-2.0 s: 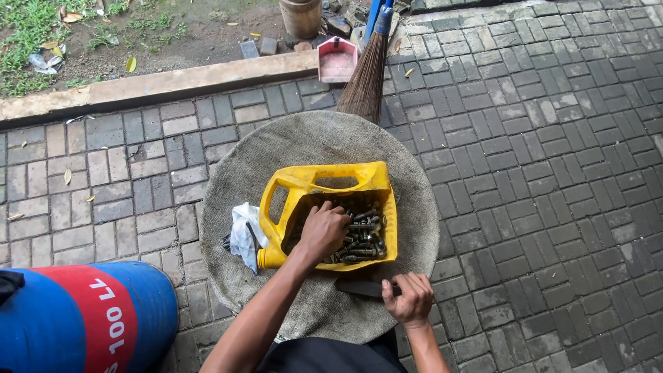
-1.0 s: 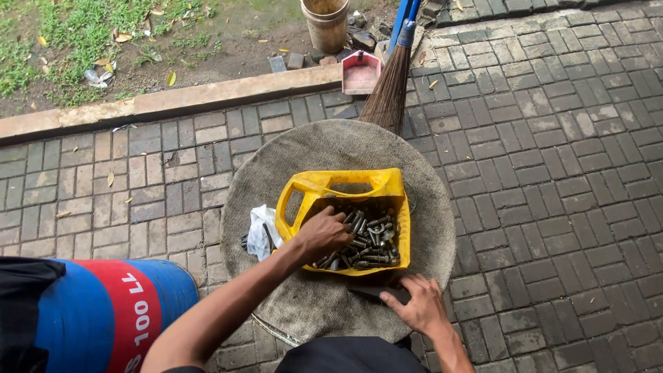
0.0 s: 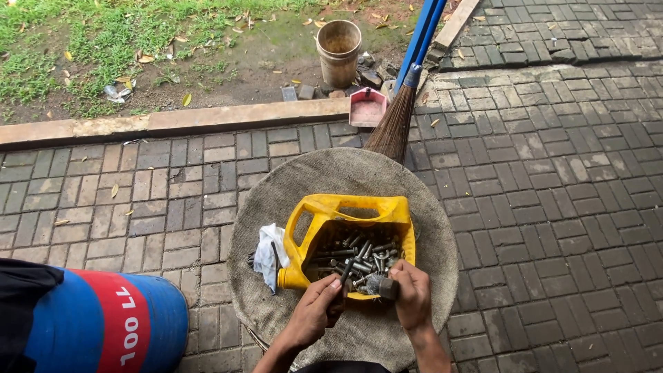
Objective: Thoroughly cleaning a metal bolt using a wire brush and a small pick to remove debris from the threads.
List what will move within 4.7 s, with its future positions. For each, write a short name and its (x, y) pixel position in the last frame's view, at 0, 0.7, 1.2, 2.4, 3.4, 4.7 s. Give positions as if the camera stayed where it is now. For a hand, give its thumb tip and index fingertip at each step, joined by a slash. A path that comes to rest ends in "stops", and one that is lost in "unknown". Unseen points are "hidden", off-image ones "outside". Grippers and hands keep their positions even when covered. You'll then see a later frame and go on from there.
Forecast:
wire brush with dark wooden handle: (383, 286) (357, 267) (360, 276) (380, 271) (382, 278) (377, 281)
long dark metal bolt: (343, 280) (329, 279) (332, 276) (350, 293) (351, 297) (340, 318)
left hand: (341, 281)/(345, 298) (329, 286)/(331, 306) (331, 279)/(327, 303) (353, 304)/(350, 320) (352, 309)/(354, 320) (344, 298)/(340, 326)
right hand: (395, 273)/(394, 286) (378, 254)/(382, 268) (378, 261)/(384, 276) (398, 259)/(402, 272) (399, 266)/(401, 281) (395, 266)/(396, 281)

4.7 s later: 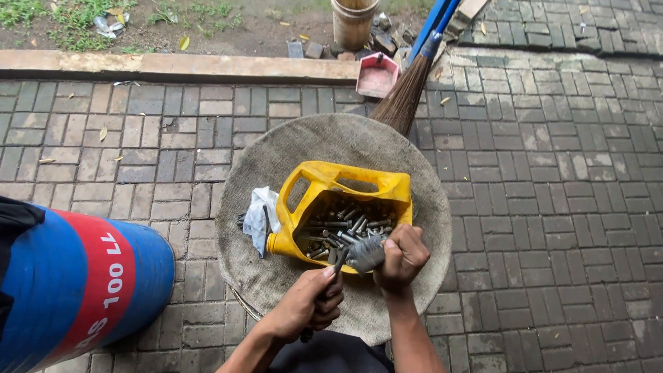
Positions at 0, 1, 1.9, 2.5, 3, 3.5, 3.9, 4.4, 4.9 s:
wire brush with dark wooden handle: (370, 254) (363, 271) (365, 290) (380, 281) (401, 269) (392, 270) (386, 280) (384, 272) (385, 263)
long dark metal bolt: (327, 288) (340, 267) (346, 280) (339, 277) (373, 264) (371, 263) (363, 276) (360, 282) (363, 289)
left hand: (334, 267)/(327, 295) (337, 265)/(330, 291) (343, 287)/(345, 312) (338, 282)/(331, 304) (376, 274)/(375, 285) (377, 276)/(379, 282) (371, 287)/(374, 287) (366, 295)/(368, 304) (369, 302)/(370, 309)
right hand: (391, 242)/(390, 256) (383, 251)/(378, 261) (380, 270)/(381, 281) (401, 265)/(396, 280) (413, 244)/(409, 255) (404, 248)/(402, 257) (401, 258)/(396, 267) (396, 252)/(393, 264) (402, 249)/(403, 263)

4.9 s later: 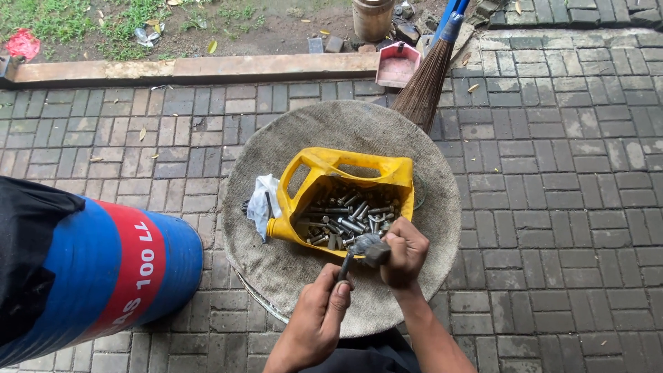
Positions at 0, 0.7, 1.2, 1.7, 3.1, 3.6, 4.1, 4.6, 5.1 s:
wire brush with dark wooden handle: (374, 250) (388, 265) (386, 242) (390, 243) (395, 280) (385, 296) (379, 278) (385, 263) (407, 271)
long dark metal bolt: (343, 273) (357, 280) (351, 266) (344, 259) (364, 261) (364, 281) (355, 279) (354, 277) (367, 273)
left hand: (347, 285)/(350, 294) (368, 287)/(372, 281) (362, 272)/(365, 267) (354, 263)/(356, 266) (370, 267)/(367, 281) (367, 291)/(371, 302) (359, 287)/(351, 306) (357, 287)/(358, 296) (373, 284)/(369, 299)
right hand: (392, 236)/(393, 251) (405, 246)/(400, 255) (406, 226)/(406, 242) (409, 228)/(411, 244) (412, 256)/(403, 261) (403, 275)/(397, 277) (396, 255)/(392, 264) (406, 246)/(406, 260) (423, 246)/(422, 262)

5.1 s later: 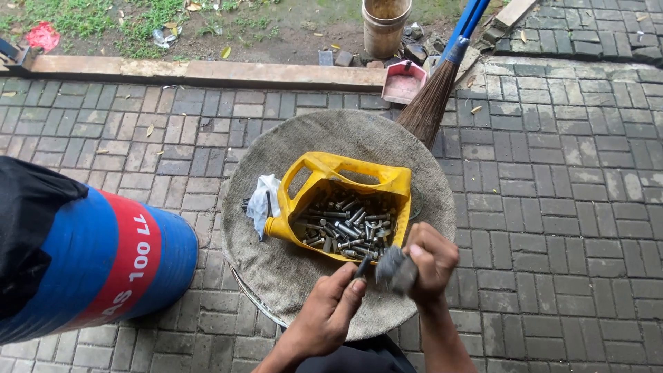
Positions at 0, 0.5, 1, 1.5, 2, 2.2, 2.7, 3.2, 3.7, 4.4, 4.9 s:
wire brush with dark wooden handle: (398, 271) (394, 291) (391, 285) (399, 262) (381, 259) (368, 280) (370, 262) (385, 267) (378, 292) (391, 295) (394, 288)
long dark metal bolt: (359, 271) (361, 262) (371, 266) (373, 263) (353, 266) (351, 274) (343, 268) (349, 274) (357, 281) (360, 276) (368, 290)
left hand: (364, 282)/(359, 297) (367, 273)/(361, 289) (376, 282)/(374, 291) (379, 273)/(377, 284) (358, 271)/(353, 287) (359, 278)/(360, 289) (350, 277)/(345, 290) (356, 287)/(348, 301) (363, 295)/(360, 303) (366, 289)/(354, 302) (376, 303)/(373, 314)
right hand: (415, 248)/(413, 264) (412, 264)/(408, 274) (410, 260)/(403, 269) (415, 240)/(413, 255) (401, 243)/(399, 257) (385, 255)/(387, 273) (386, 244)/(387, 261) (403, 250)/(396, 262) (396, 269)/(389, 276) (407, 268)/(398, 272) (408, 263)/(398, 268)

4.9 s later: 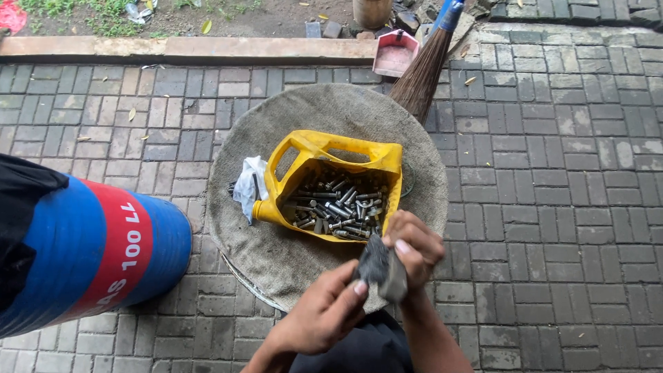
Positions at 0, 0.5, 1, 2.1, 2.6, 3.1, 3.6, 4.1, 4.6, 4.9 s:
wire brush with dark wooden handle: (384, 269) (379, 237) (376, 240) (353, 338) (363, 338) (371, 330) (382, 224) (370, 223) (354, 241) (374, 252)
long dark metal bolt: (357, 273) (332, 279) (323, 267) (332, 253) (338, 257) (344, 257) (348, 248) (345, 249) (351, 264) (350, 251)
left hand: (365, 285)/(364, 296) (343, 250)/(336, 269) (327, 231)/(335, 249) (333, 233)/(342, 215) (324, 219)/(344, 221) (343, 240)/(358, 242) (349, 255)/(362, 262) (345, 257)/(356, 270) (349, 254)/(350, 273) (352, 258)/(352, 277)
right hand: (398, 244)/(388, 248) (395, 222)/(395, 238) (394, 225)/(394, 243) (334, 304)/(349, 308) (349, 306)/(351, 313) (347, 297)/(359, 307) (428, 205)/(391, 191) (424, 199)/(393, 206) (364, 246)/(365, 246) (388, 270)/(386, 269)

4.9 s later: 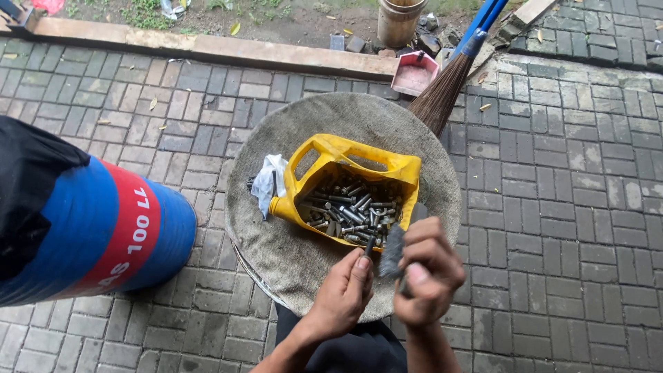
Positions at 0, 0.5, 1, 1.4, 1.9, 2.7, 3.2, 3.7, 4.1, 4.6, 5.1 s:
wire brush with dark wooden handle: (398, 252) (383, 242) (389, 248) (383, 253) (388, 264) (391, 246) (388, 242) (371, 226) (410, 238) (464, 264) (369, 211)
long dark metal bolt: (368, 253) (363, 257) (371, 277) (363, 273) (360, 271) (363, 272) (352, 254) (349, 254) (347, 253) (347, 254) (347, 244)
left hand: (369, 260)/(367, 279) (364, 263)/(365, 282) (371, 289)/(364, 308) (364, 285)/(355, 305) (359, 281)/(353, 299) (364, 284)/(358, 300) (351, 264)/(356, 278) (348, 252)/(360, 272) (345, 258)/(339, 283) (345, 257)/(342, 281) (345, 247)/(343, 273)
right hand: (411, 270)/(407, 269) (390, 260)/(386, 260) (399, 250)/(394, 254) (390, 255)/(388, 263) (400, 270)/(395, 274) (403, 258)/(398, 263) (382, 294)/(377, 287) (361, 271)/(358, 266) (402, 271)/(398, 276) (473, 301)/(471, 342) (375, 197)/(374, 217)

